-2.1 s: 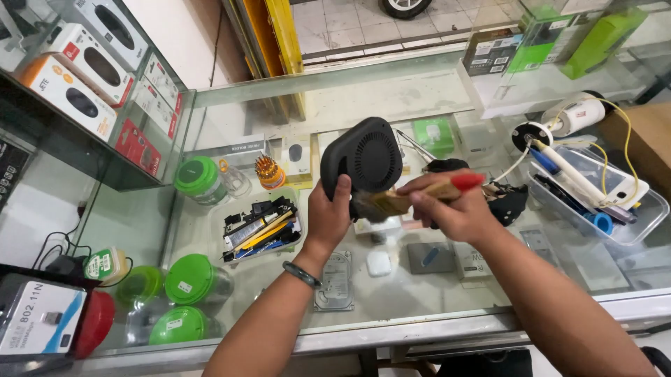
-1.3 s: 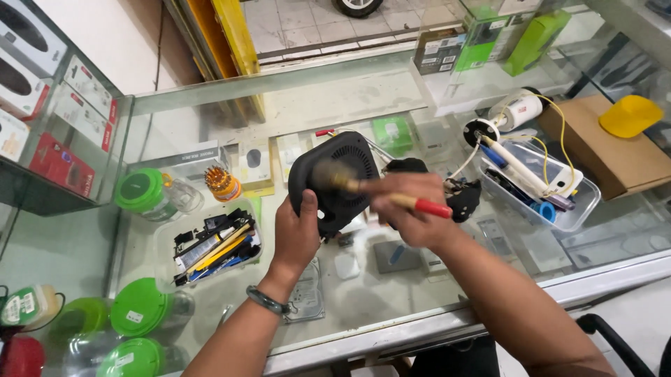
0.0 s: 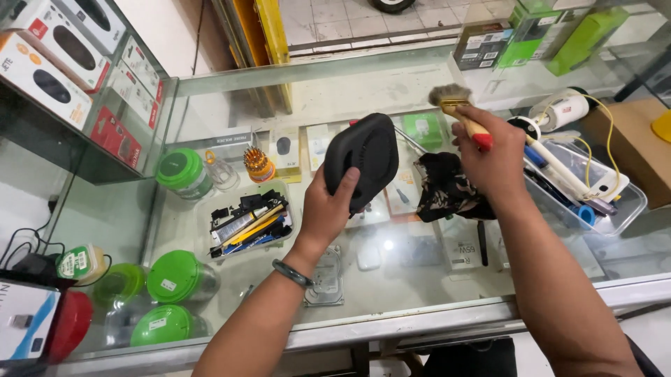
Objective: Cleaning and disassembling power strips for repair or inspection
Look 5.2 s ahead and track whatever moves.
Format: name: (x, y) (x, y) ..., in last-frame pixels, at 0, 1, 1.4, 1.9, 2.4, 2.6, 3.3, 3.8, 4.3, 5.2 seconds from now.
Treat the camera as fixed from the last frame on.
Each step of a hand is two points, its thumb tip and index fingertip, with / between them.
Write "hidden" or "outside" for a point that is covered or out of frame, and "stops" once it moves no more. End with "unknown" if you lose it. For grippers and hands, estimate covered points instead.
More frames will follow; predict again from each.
black extension cord reel with blue sockets: (362, 162) (354, 153) (359, 158) (371, 152) (371, 158) (376, 159) (397, 181) (376, 172) (383, 174) (421, 182)
wooden paintbrush with red tip: (462, 115) (454, 137) stops
black and beige patterned cloth: (449, 191) (496, 129) (406, 144) (379, 157) (399, 175) (389, 188) (425, 205) (400, 238) (415, 211) (462, 194)
left hand: (354, 165)/(351, 160) (337, 166)/(339, 152) (347, 171)/(353, 162) (346, 174)/(348, 161) (345, 171)/(355, 162) (345, 169)/(354, 161) (385, 197)/(385, 175) (364, 185)/(366, 166) (374, 198)/(368, 168) (400, 213)/(427, 189)
right hand: (455, 124)/(456, 110) (493, 140)/(511, 120) (353, 214)/(363, 167) (338, 214)/(351, 177) (378, 173)/(386, 158) (380, 196)/(386, 192) (466, 121)/(442, 106) (375, 218)/(373, 134) (401, 181)/(400, 104) (457, 131)/(434, 116)

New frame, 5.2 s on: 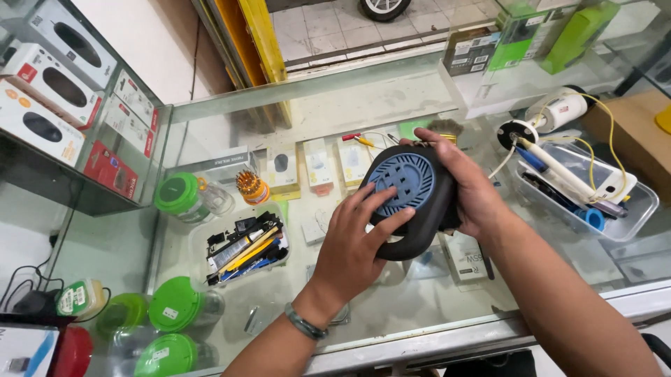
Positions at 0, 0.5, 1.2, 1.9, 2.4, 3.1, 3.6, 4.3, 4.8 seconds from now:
black extension cord reel with blue sockets: (409, 199) (391, 175) (381, 217) (361, 224) (323, 183) (360, 175) (413, 226) (399, 179) (351, 200)
black and beige patterned cloth: (451, 209) (438, 216) (418, 225) (353, 205) (361, 199) (371, 192) (441, 196) (442, 187) (396, 230)
left hand: (389, 232)/(413, 207) (358, 207)/(362, 178) (315, 201)/(377, 182) (316, 200)/(368, 173) (275, 177)/(286, 159) (337, 198)/(318, 174) (401, 241)/(395, 200) (403, 227)/(398, 199) (349, 203)/(327, 183)
right hand: (441, 144)/(419, 129) (447, 144)/(437, 123) (398, 184)/(389, 156) (361, 217)/(343, 176) (344, 242)/(326, 241) (381, 221)/(364, 194) (415, 145)/(403, 156) (469, 140)/(449, 147) (419, 198)/(406, 156)

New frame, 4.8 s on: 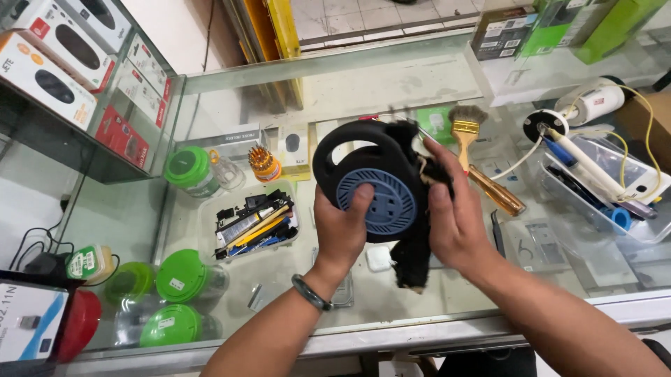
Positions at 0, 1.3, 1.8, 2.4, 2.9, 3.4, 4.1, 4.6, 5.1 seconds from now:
black extension cord reel with blue sockets: (369, 182) (405, 155) (360, 171) (349, 158) (347, 157) (365, 178) (391, 237) (403, 247) (402, 248)
black and beige patterned cloth: (419, 215) (421, 224) (436, 212) (504, 153) stops
green-handled screwdriver: hidden hidden hidden (458, 198) (453, 192) (442, 142) (415, 177) (408, 178) (400, 172)
left hand: (368, 185)/(345, 164) (367, 201)/(361, 171) (344, 187)/(362, 154) (331, 161)/(324, 144) (321, 159)/(316, 140) (348, 167)/(348, 164) (376, 212)/(359, 188) (392, 222)/(385, 197) (391, 213)/(384, 180)
right hand: (446, 183)/(433, 139) (424, 179)/(406, 161) (416, 164)/(435, 168) (452, 187)/(467, 183) (455, 202)/(468, 186) (480, 132)/(472, 128) (422, 174)/(431, 157) (417, 168)/(423, 154) (398, 179)/(398, 149)

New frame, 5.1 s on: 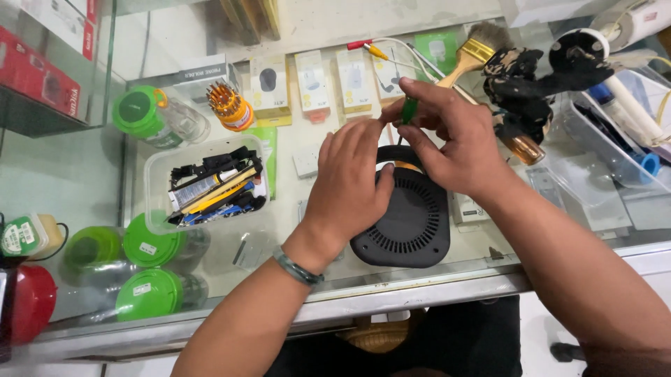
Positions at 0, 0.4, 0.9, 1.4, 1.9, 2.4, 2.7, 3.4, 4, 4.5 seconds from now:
black extension cord reel with blue sockets: (403, 207) (407, 209) (409, 210) (413, 212) (422, 215) stops
green-handled screwdriver: (407, 115) (413, 119) (413, 121) (409, 123) (406, 132) (416, 121) (406, 130) (410, 131) stops
left hand: (390, 167)/(382, 125) (416, 184)/(397, 140) (415, 184)/(396, 140) (416, 182)/(398, 148) (419, 179)/(407, 158) (424, 183)/(413, 163) (418, 184)/(410, 162) stops
right hand: (402, 124)/(405, 83) (412, 120)/(417, 89) (397, 126)/(401, 93) (399, 125)/(396, 98) (402, 125)/(394, 105) (404, 128)/(406, 89) (416, 124)/(402, 104) (422, 126)/(407, 109) (421, 131)/(413, 113) (424, 133)/(412, 114)

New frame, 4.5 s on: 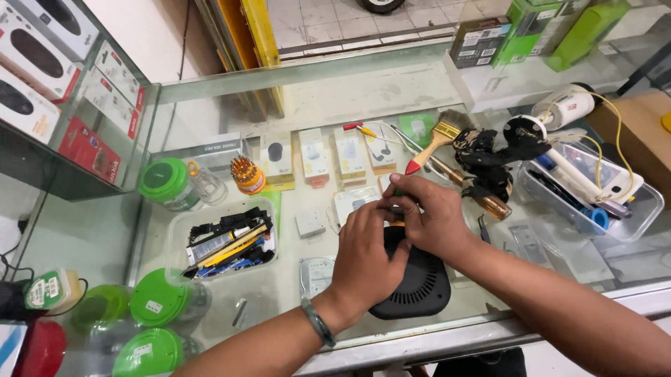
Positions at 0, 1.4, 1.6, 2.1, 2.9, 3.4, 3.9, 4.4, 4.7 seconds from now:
black extension cord reel with blue sockets: (410, 266) (366, 218) (359, 211) (358, 216) stops
green-handled screwdriver: (397, 195) (400, 230) (401, 226) (399, 224) (400, 221) (400, 217) (405, 227) (369, 242) (364, 244)
left hand: (406, 240)/(396, 219) (356, 199)/(356, 188) (376, 211)/(387, 203) (378, 218)/(387, 217) (380, 226)/(393, 218) (365, 219)/(381, 216) (340, 232)/(351, 216) (345, 232)/(355, 219) (346, 234)/(356, 217)
right hand: (407, 194)/(396, 179) (403, 238)/(395, 217) (407, 232)/(400, 217) (406, 221)/(401, 207) (409, 227)/(400, 207) (406, 218)/(393, 209) (403, 233)/(410, 202) (362, 254)/(361, 222) (359, 255)/(356, 223)

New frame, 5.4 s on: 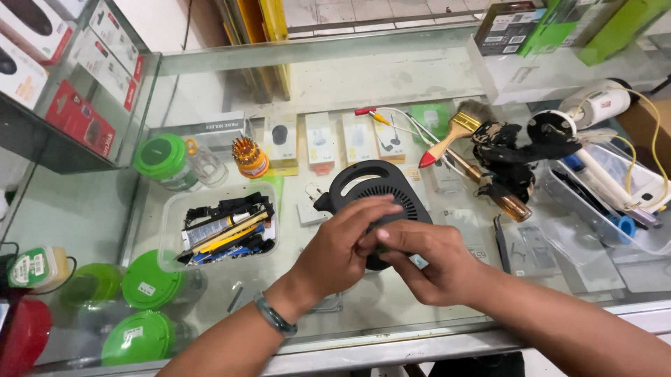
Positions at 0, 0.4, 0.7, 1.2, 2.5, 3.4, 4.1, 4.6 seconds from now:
left hand: (368, 232)/(398, 207) (383, 243)/(376, 259) (379, 243)/(379, 256) (373, 247)/(401, 236) (372, 240)/(392, 219) (377, 244)/(393, 222) (377, 253)/(394, 223) (382, 244)/(392, 222)
right hand: (384, 254)/(375, 235) (386, 250)/(375, 233) (389, 250)/(378, 234) (395, 259)/(389, 242) (399, 252)/(390, 234) (403, 253)/(392, 240) (396, 258)/(390, 238) (391, 256)/(388, 237)

